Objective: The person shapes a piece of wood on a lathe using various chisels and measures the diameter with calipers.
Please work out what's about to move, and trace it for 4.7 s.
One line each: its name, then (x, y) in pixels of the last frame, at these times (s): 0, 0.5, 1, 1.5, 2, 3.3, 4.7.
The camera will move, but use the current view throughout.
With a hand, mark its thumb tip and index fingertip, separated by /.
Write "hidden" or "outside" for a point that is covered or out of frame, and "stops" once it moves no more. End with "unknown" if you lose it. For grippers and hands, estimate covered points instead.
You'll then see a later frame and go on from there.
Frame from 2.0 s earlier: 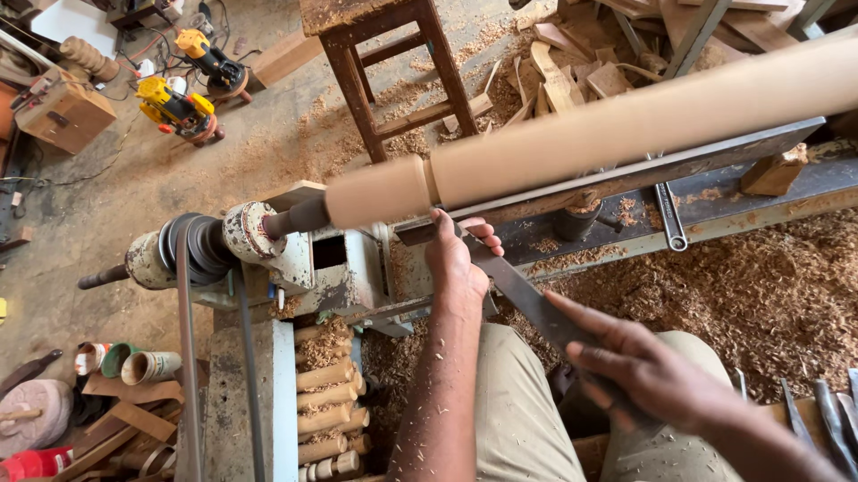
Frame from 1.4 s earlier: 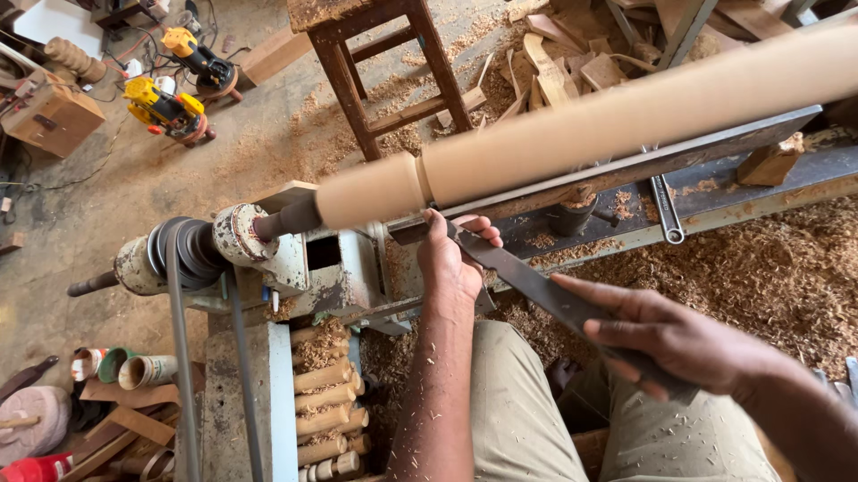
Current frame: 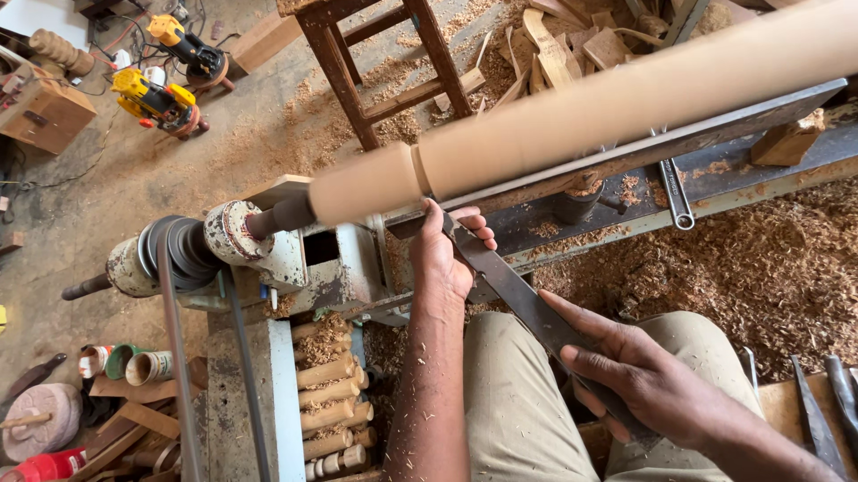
flat dark steel chisel: (543, 321) (530, 292) (551, 277) (620, 256) (650, 253) (671, 315) (671, 315)
long round steel gouge: hidden hidden hidden hidden hidden (729, 391) (441, 220)
left hand: (423, 198)/(471, 208) (424, 177)/(467, 192) (443, 165)/(486, 179) (467, 176)/(514, 176) (510, 229)/(523, 233) (383, 281)/(410, 284) (405, 97)/(435, 127)
right hand: (565, 354)/(548, 301) (545, 315)/(531, 270) (581, 294)/(559, 252) (674, 263)/(623, 223) (725, 296)/(730, 334) (680, 379)/(697, 396) (455, 231)/(447, 266)

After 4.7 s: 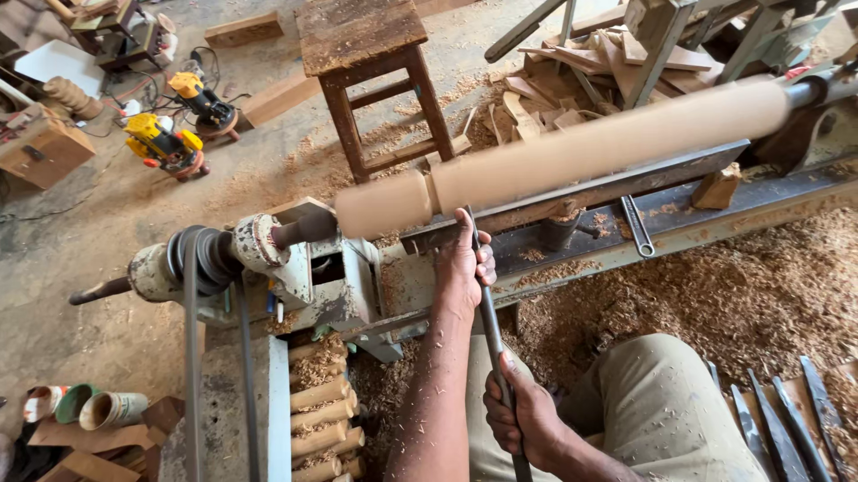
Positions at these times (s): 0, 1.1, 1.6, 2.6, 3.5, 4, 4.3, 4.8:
long round steel gouge: (493, 341) (520, 348) (493, 364) (555, 360) (536, 368) (500, 386) (490, 384) (531, 376)
left hand: (459, 213)/(483, 242) (474, 215)/(501, 240) (441, 226)/(467, 248) (535, 202)/(552, 240) (487, 217)/(509, 249) (451, 230)/(475, 259) (448, 231)/(472, 263) (503, 217)/(520, 251)
right hand: (508, 354)/(500, 396) (531, 348)/(526, 393) (501, 360)/(501, 404) (570, 348)/(555, 393) (545, 356)/(542, 406) (509, 370)/(507, 419) (500, 375)/(494, 424) (547, 359)/(535, 409)

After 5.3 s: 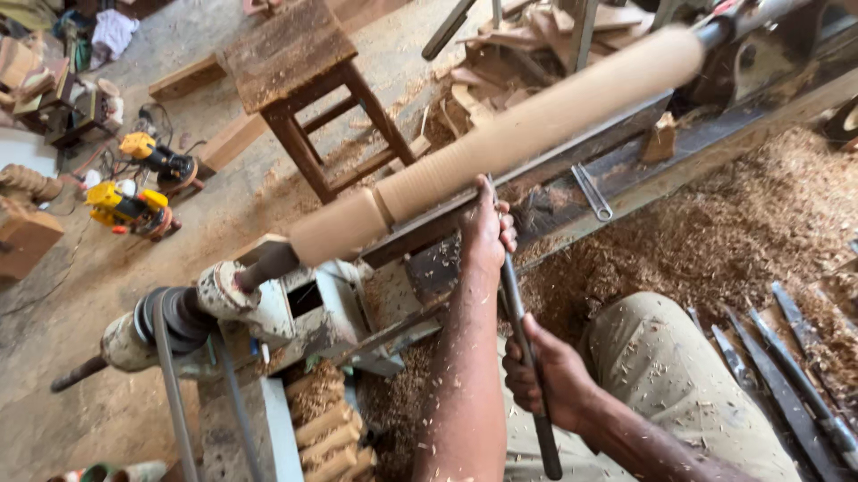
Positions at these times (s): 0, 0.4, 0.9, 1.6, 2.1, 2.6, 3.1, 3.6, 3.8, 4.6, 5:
long round steel gouge: (519, 324) (502, 337) (469, 359) (479, 342) (487, 324) (460, 335) (451, 341) (477, 319) (487, 312) (517, 288) (512, 286)
left hand: (480, 175)/(503, 208) (446, 192)/(471, 221) (405, 215)/(432, 238) (428, 201)/(452, 232) (445, 187)/(466, 218) (404, 202)/(429, 229) (395, 213)/(425, 230) (419, 191)/(442, 215) (429, 183)/(454, 208) (470, 162)/(492, 191) (457, 168)/(482, 193)
right hand: (532, 312)/(523, 355) (509, 324)/(511, 368) (473, 346)/(477, 389) (487, 330)/(488, 377) (496, 318)/(493, 361) (461, 323)/(466, 365) (455, 326)/(458, 369) (485, 299)/(487, 341) (495, 293)/(496, 335) (528, 275)/(527, 316) (520, 271)/(522, 312)

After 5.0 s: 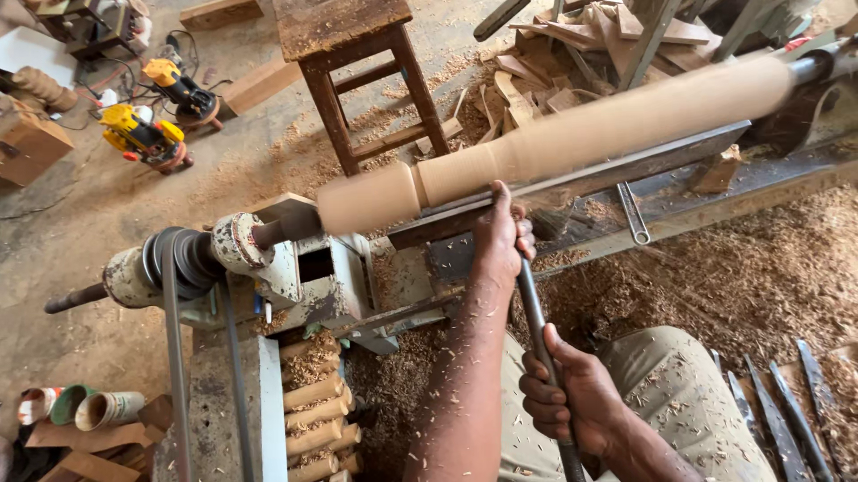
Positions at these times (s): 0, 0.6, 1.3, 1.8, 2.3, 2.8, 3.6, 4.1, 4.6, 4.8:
long round steel gouge: (539, 335) (489, 349) (466, 352) (495, 341) (519, 327) (539, 308) (493, 313) (468, 313) (457, 315) (456, 314)
left hand: (498, 182)/(520, 216) (445, 196)/(467, 226) (433, 195)/(453, 228) (457, 185)/(479, 219) (484, 174)/(504, 210) (510, 166)/(529, 202) (456, 178)/(477, 203) (443, 178)/(459, 202) stops
right hand: (554, 322)/(549, 374) (500, 333)/(497, 385) (479, 339)/(468, 389) (511, 326)/(502, 376) (535, 314)/(527, 363) (554, 303)/(543, 348) (502, 299)/(496, 344) (475, 299)/(467, 343) (468, 303)/(457, 345) (466, 304)/(457, 348)

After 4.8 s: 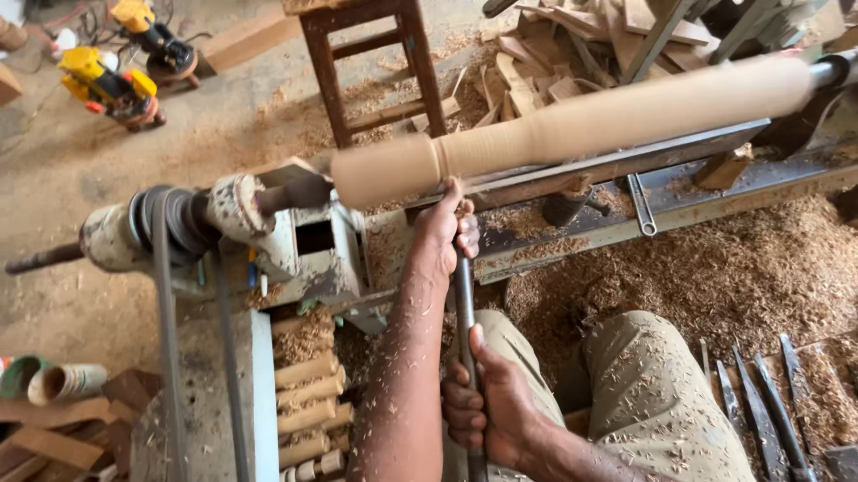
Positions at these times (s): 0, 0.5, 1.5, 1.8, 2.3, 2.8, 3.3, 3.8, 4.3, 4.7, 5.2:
long round steel gouge: (466, 337) (501, 328) (483, 334) (509, 325) (534, 327) (552, 320) (754, 379) outside (763, 400) (613, 300) (578, 294)
left hand: (454, 177)/(467, 207) (479, 172)/(491, 199) (459, 176)/(474, 207) (481, 170)/(497, 202) (503, 167)/(516, 197) (516, 164)/(528, 193) (495, 137)/(480, 154) (480, 130)/(465, 131) (641, 278)/(632, 288) (589, 185)/(607, 204) (543, 149)/(562, 182)
right hand: (480, 329)/(470, 382) (519, 314)/(514, 368) (499, 320)/(493, 375) (527, 314)/(522, 367) (556, 304)/(553, 355) (575, 299)/(577, 347) (766, 407)/(744, 427) outside (784, 421)/(764, 430) (637, 373)/(626, 335) (596, 349)/(589, 320)

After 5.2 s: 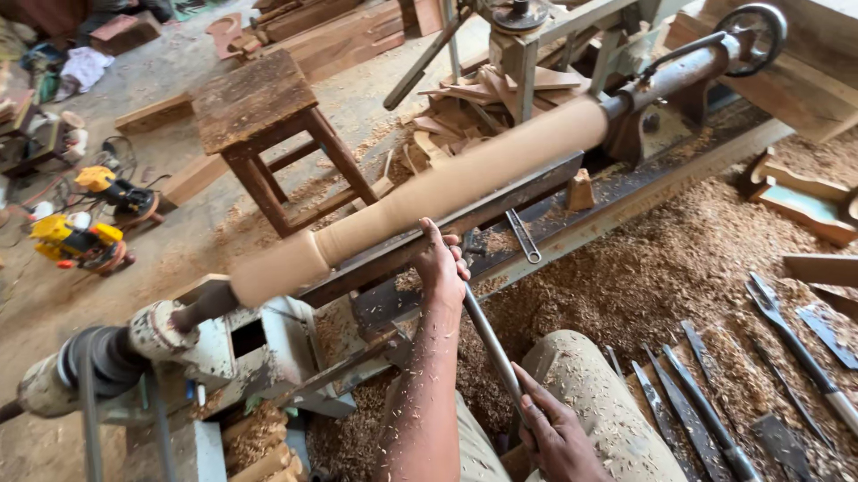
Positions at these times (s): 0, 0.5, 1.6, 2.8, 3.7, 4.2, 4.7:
long round steel gouge: (493, 348) (523, 334) (482, 350) (494, 301) (442, 314) (480, 288) (691, 428)
left hand: (423, 218)/(452, 242) (461, 200)/(487, 227) (402, 228)/(430, 248) (433, 190)/(455, 220) (379, 205)/(397, 233) (414, 187)/(440, 210) (468, 324)/(475, 335)
right hand: (525, 403)/(516, 372) (551, 389)/(542, 358) (513, 396)/(501, 371) (535, 356)/(519, 332) (481, 369)/(475, 341) (519, 334)/(510, 315) (703, 481)/(709, 481)

